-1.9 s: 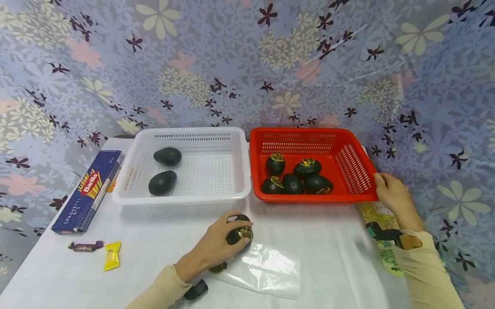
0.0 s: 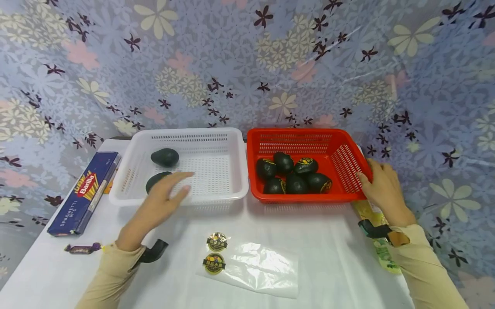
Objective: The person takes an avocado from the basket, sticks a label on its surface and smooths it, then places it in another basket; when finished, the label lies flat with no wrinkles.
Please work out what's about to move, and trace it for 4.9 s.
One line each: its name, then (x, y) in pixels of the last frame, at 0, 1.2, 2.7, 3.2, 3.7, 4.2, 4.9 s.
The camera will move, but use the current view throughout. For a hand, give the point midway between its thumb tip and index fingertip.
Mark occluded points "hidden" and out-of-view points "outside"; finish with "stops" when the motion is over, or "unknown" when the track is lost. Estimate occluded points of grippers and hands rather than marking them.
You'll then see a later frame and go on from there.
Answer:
dark green avocado: (158, 181) (158, 181) (199, 179) (248, 228) (243, 224) stops
round black and gold label: (214, 264) (214, 264) (214, 264) (214, 264) (214, 264) (209, 259) (240, 230)
left hand: (199, 180) (123, 181) (125, 185) (133, 191) (216, 239) (215, 246) (224, 239)
right hand: (365, 165) (188, 168) (198, 189) (249, 232) (230, 243) (214, 261) (241, 223)

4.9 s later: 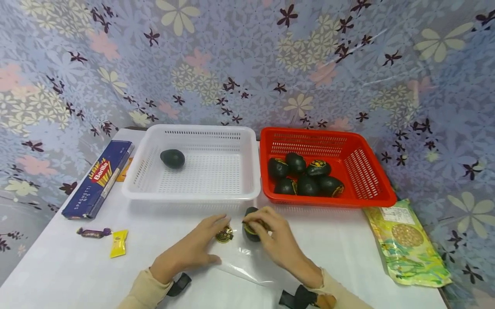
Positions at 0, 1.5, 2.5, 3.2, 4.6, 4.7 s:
dark green avocado: (253, 224) (251, 235) (274, 219) (290, 178) (292, 174) (292, 174)
round black and gold label: (251, 227) (256, 232) (277, 222) hidden (292, 174) (292, 174)
left hand: (232, 236) (264, 227) (288, 220) (297, 171) (186, 166) (156, 165)
right hand: (252, 221) (268, 237) (385, 182) (387, 182) (309, 174) (285, 172)

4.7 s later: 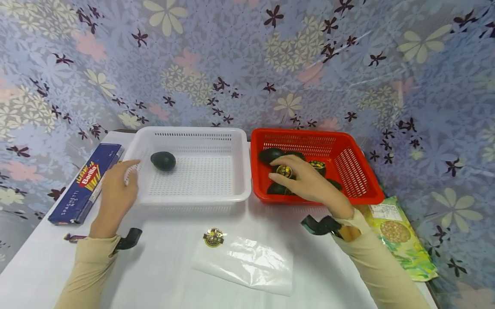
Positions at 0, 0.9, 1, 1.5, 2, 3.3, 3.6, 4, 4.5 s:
dark green avocado: (163, 160) (163, 160) (162, 161) (163, 160) (171, 167) (259, 219) stops
left hand: (147, 166) (122, 172) (122, 172) (122, 171) (123, 171) (155, 191) (218, 256) (224, 280) (226, 281)
right hand: (277, 170) (181, 156) (173, 159) (170, 167) (173, 169) (255, 222) (250, 222) (223, 238) (224, 236)

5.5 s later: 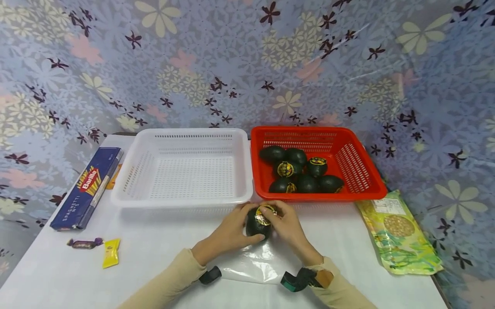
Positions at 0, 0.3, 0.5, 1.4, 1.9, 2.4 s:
dark green avocado: (260, 223) (256, 229) (255, 227) (249, 233) (252, 241) (274, 173)
round black and gold label: (265, 215) (260, 223) (260, 224) (255, 227) (257, 239) (280, 170)
left hand: (267, 220) (265, 226) (264, 228) (264, 226) (269, 239) (289, 174)
right hand: (267, 207) (267, 217) (266, 224) (271, 232) (316, 222) (385, 179)

